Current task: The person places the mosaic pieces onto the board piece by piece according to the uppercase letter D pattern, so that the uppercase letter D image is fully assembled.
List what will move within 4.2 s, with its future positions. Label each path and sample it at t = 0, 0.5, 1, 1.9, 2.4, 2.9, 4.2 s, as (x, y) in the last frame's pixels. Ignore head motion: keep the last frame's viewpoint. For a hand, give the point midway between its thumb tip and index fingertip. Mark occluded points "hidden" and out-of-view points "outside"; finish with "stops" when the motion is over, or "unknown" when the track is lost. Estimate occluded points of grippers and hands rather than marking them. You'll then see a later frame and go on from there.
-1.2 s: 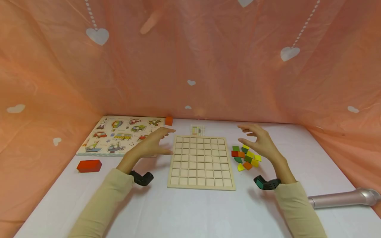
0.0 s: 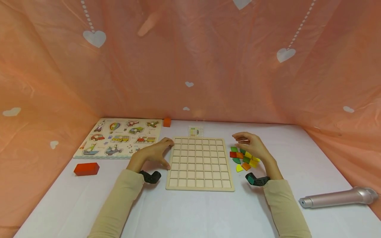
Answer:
light green square tile: (234, 149) (234, 149) (234, 147) (191, 142) (183, 147) stops
right hand: (232, 141) (231, 147) (230, 147) (188, 142) (181, 147) (182, 145) (243, 149)

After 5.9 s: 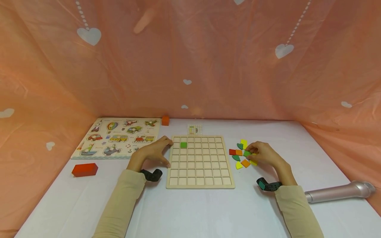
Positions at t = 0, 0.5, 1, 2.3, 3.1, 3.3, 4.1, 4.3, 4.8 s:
light green square tile: (248, 153) (223, 136) (194, 138) (190, 145) stops
right hand: (245, 155) (220, 138) (192, 139) (188, 146) (222, 137) (231, 139) (247, 143) (246, 146) (245, 148)

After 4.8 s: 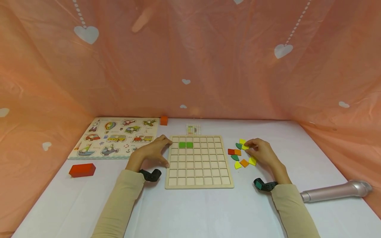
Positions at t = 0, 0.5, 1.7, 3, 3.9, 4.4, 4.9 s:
yellow mosaic tile: (245, 147) (228, 136) (197, 145) stops
right hand: (244, 148) (226, 138) (195, 145) (235, 166) (234, 149) (238, 149) (238, 150)

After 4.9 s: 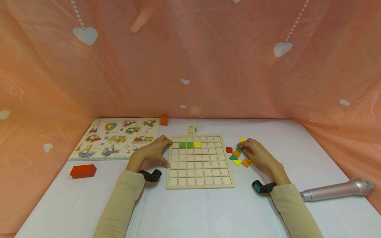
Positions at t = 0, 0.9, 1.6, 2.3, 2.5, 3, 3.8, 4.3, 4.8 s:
dark green quarter-circle tile: (240, 149) (219, 139) (205, 146) (204, 150) stops
red square tile: (229, 150) (229, 150) (229, 150) (229, 150) (229, 150) (229, 150) (230, 149) (217, 146) (206, 157)
right hand: (238, 150) (216, 141) (201, 148) (202, 151) (208, 144) (228, 142) (227, 149) (214, 148) (203, 158)

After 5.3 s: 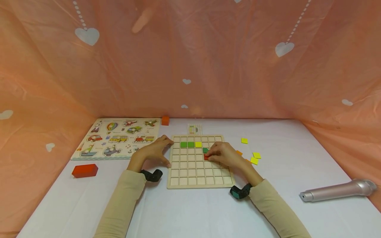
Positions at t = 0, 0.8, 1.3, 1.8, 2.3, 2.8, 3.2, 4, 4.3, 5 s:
dark green quarter-circle tile: (234, 158) (234, 158) (234, 157) (235, 156) (228, 153) (209, 161) (207, 165) stops
right hand: (204, 158) (225, 150) (231, 159) (231, 157) (223, 155) (204, 164) (203, 165) (211, 157) (226, 154) (238, 163)

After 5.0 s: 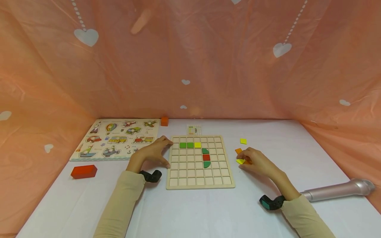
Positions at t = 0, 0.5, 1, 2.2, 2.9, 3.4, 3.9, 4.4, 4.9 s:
yellow quarter-circle tile: (240, 161) (239, 161) (239, 161) (199, 173) stops
right hand: (237, 163) (236, 162) (236, 163) (200, 174) (198, 174) (206, 165) (232, 153) (237, 153) (235, 152)

